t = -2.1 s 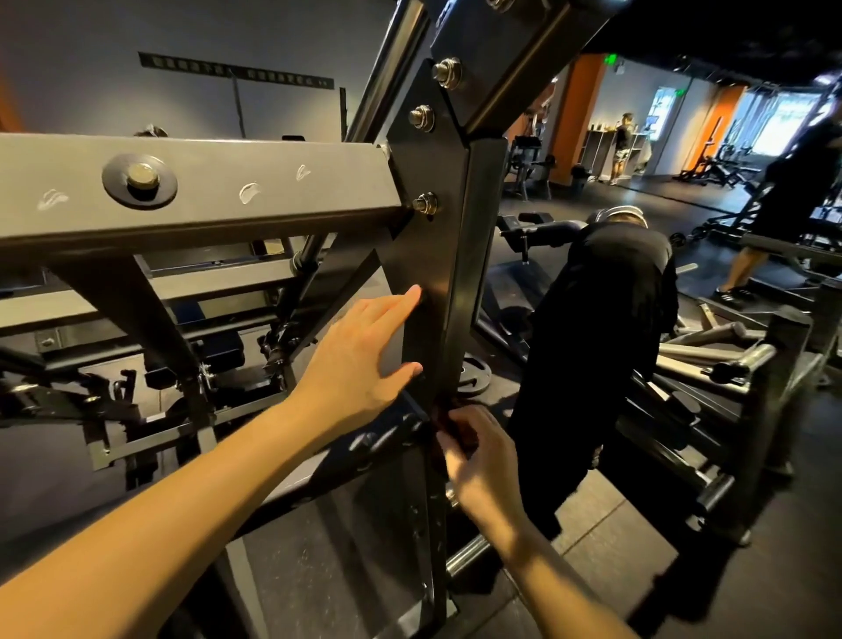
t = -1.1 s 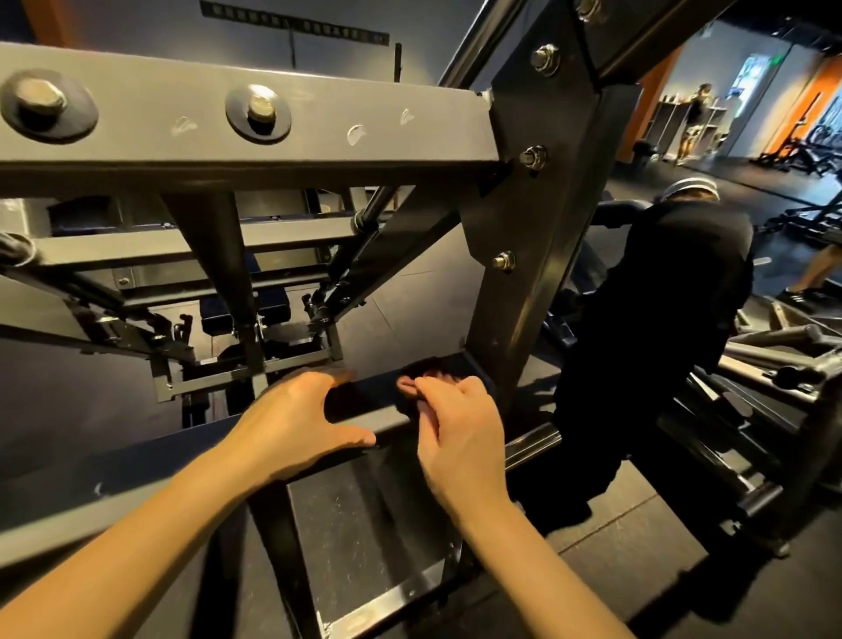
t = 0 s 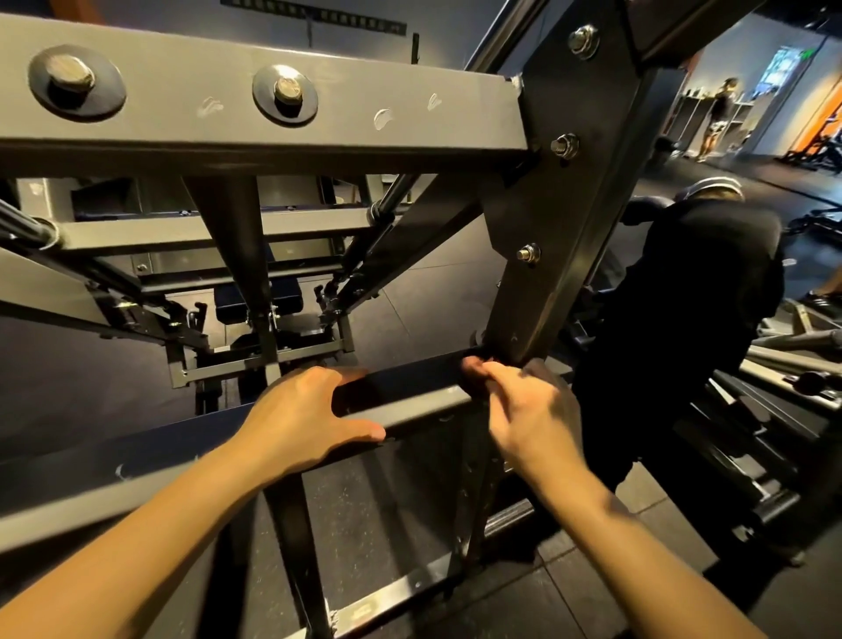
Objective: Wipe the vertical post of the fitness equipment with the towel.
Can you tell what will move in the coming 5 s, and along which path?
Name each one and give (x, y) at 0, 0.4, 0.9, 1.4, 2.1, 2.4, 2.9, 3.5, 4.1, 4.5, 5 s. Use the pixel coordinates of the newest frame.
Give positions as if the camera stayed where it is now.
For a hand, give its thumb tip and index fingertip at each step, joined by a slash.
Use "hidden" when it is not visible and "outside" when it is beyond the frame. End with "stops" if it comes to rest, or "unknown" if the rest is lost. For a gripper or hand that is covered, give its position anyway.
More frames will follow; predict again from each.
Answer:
reddish-brown towel: (479, 369) (477, 364) (435, 374) (396, 373) (413, 370) (257, 425) (295, 405) (268, 416) (197, 433) (227, 413) (228, 407)
left hand: (388, 419)/(362, 366) (389, 423)/(365, 361) (344, 435)/(310, 373) (299, 448)/(251, 404) (296, 449)/(248, 406) (276, 453)/(239, 410) (150, 498)/(112, 419) (148, 500)/(106, 429) (68, 575)/(18, 503) (17, 622)/outside (11, 594)/outside
right hand: (484, 383)/(474, 361) (480, 372)/(473, 354) (453, 394)/(447, 375) (413, 394)/(406, 377) (432, 398)/(424, 373) (274, 447)/(262, 424) (301, 436)/(297, 410) (274, 448)/(265, 425) (199, 460)/(196, 437) (247, 430)/(248, 402) (245, 430)/(248, 403)

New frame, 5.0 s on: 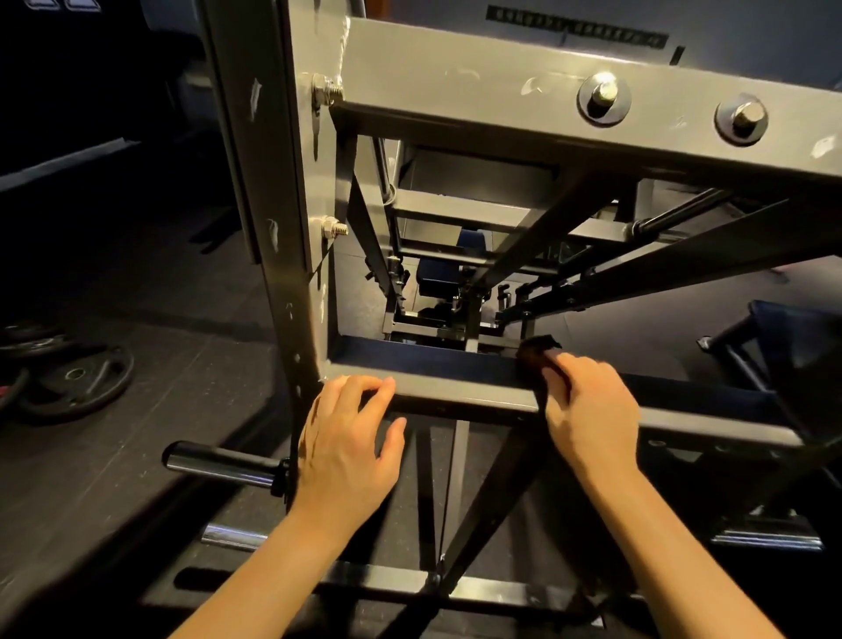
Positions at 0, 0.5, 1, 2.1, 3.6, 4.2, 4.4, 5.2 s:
reddish-brown towel: (537, 358) (446, 348) (387, 318) (342, 335) (342, 336) (361, 320) (347, 284) (346, 333)
left hand: (398, 423)/(388, 384) (329, 394)/(328, 375) (301, 353)/(246, 328) (300, 324)/(270, 302) (318, 253)/(257, 233) (314, 256)/(261, 236) (316, 256)/(267, 233) (312, 257)/(259, 229)
right hand: (548, 380)/(551, 361) (462, 357)/(459, 339) (398, 318)/(401, 300) (336, 326)/(344, 323) (336, 339)/(332, 328) (370, 323)/(368, 312) (351, 280)/(351, 259) (339, 331)/(342, 305)

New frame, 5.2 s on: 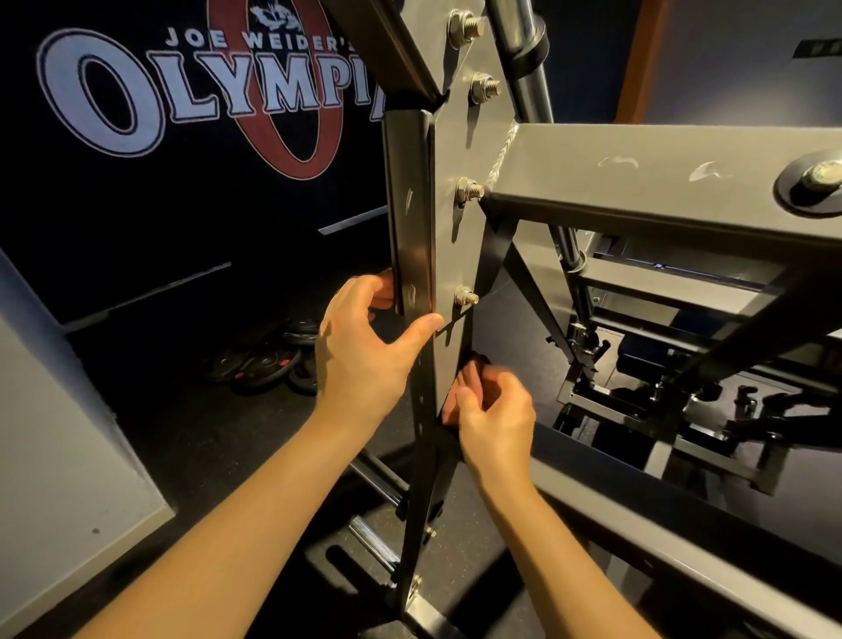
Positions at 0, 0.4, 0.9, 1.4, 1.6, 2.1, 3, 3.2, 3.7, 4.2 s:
reddish-brown towel: (467, 389) (469, 424) (410, 402) (431, 412) (436, 403) (457, 401) (442, 399) (487, 381) (455, 387) (536, 286)
left hand: (436, 317)/(398, 290) (434, 316)/(394, 288) (435, 313)/(399, 289) (425, 402)/(423, 357) (421, 397)/(402, 359) (438, 402)/(447, 362) (438, 325)/(406, 286) (439, 321)/(398, 282) (434, 321)/(393, 287) (430, 301)/(399, 265)
right hand: (460, 385)/(471, 362) (478, 417)/(477, 403) (415, 395)/(412, 376) (444, 403)/(445, 387) (462, 411)/(449, 384) (488, 395)/(498, 382) (427, 421)/(423, 393) (465, 389)/(480, 377) (441, 403)/(448, 377) (514, 283)/(527, 274)

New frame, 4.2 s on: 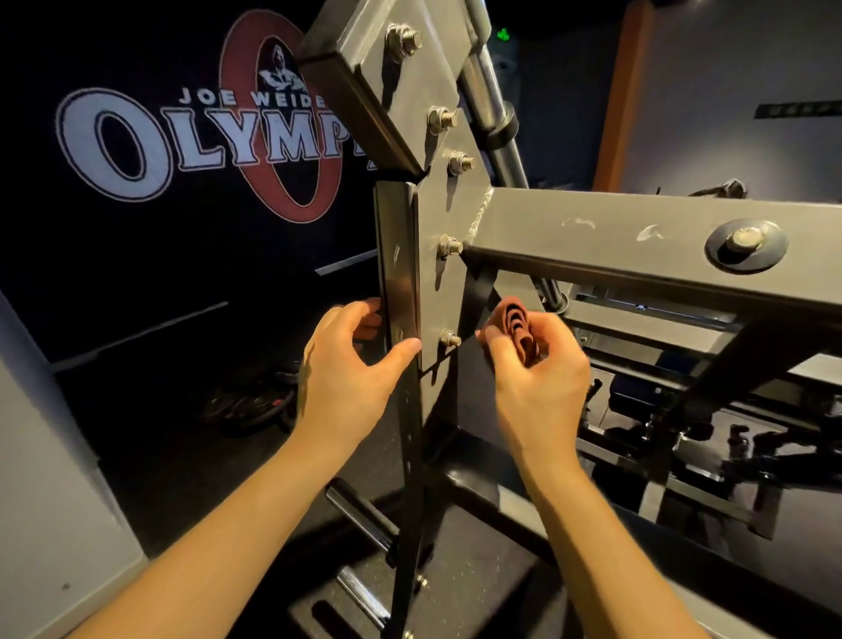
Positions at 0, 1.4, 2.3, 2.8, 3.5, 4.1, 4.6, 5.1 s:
reddish-brown towel: (512, 329) (668, 215) (583, 200) (587, 197) (618, 173) (603, 190) (739, 162) outside
left hand: (416, 343)/(388, 311) (544, 326)/(532, 225) (529, 311)/(509, 239) (516, 302)/(510, 239) (524, 332)/(512, 253) (530, 325)/(504, 257) (616, 279)/(595, 225) (728, 288)/(689, 194)
right hand: (492, 327)/(504, 319) (594, 277)/(639, 211) (576, 269)/(565, 231) (588, 266)/(575, 235) (612, 224)/(604, 194) (604, 237)/(594, 210) (737, 166)/(749, 138) outside/(841, 297)

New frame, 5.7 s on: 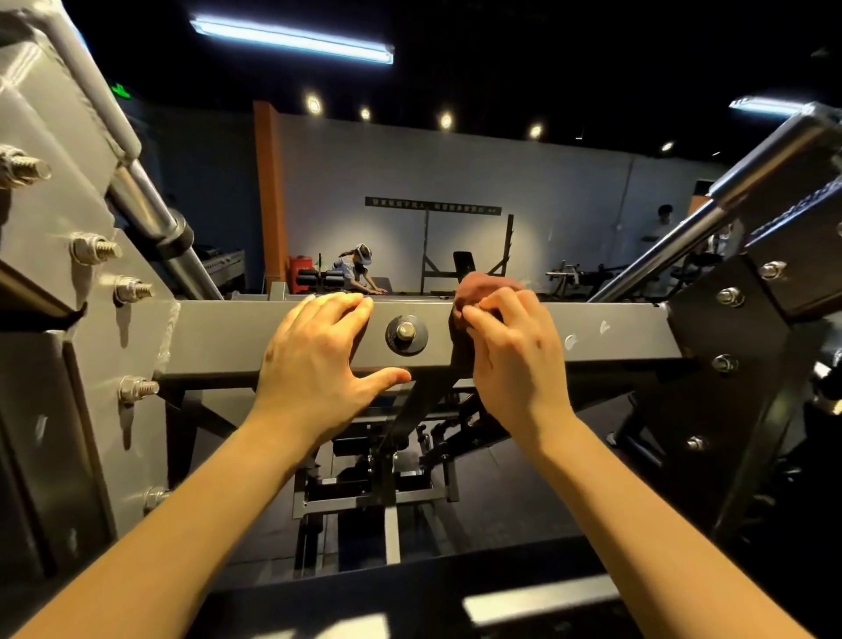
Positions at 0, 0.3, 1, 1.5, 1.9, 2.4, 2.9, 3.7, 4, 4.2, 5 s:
reddish-brown towel: (482, 300) (458, 379) (466, 296) (575, 350) (439, 371) (619, 337) (576, 322) (598, 308) (648, 317) (559, 330) (560, 335)
left hand: (409, 370)/(366, 303) (410, 371)/(366, 305) (411, 370)/(367, 302) (427, 371)/(381, 289) (422, 387)/(424, 286) (507, 367)/(461, 289) (535, 357)/(491, 297) stops
right hand: (484, 336)/(473, 316) (455, 410)/(442, 396) (455, 329)/(462, 303) (574, 377)/(571, 354) (430, 397)/(424, 383) (610, 367)/(613, 344) (575, 355)/(566, 329) (590, 347)/(579, 322) (649, 353)/(642, 330) (558, 371)/(548, 349) (557, 368)/(546, 350)

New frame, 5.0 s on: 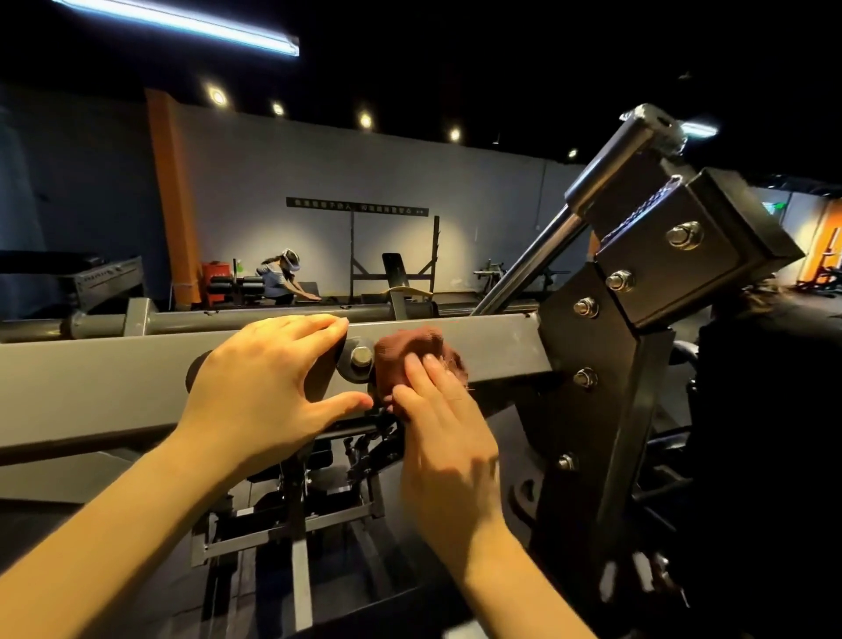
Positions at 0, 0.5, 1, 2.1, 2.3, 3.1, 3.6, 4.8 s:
reddish-brown towel: (414, 360) (432, 346) (528, 348) (468, 436) (505, 427) (322, 569) outside outside
left hand: (375, 392)/(343, 322) (376, 393)/(342, 322) (382, 398)/(344, 322) (377, 397)/(344, 322) (377, 396)/(342, 322) (301, 391)/(317, 345) outside/(372, 591) outside
right hand: (410, 400)/(401, 378) (442, 389)/(428, 359) (523, 391)/(516, 389) (487, 420)/(491, 406) (531, 413)/(538, 401) (351, 539)/(334, 526) outside/(382, 638) outside

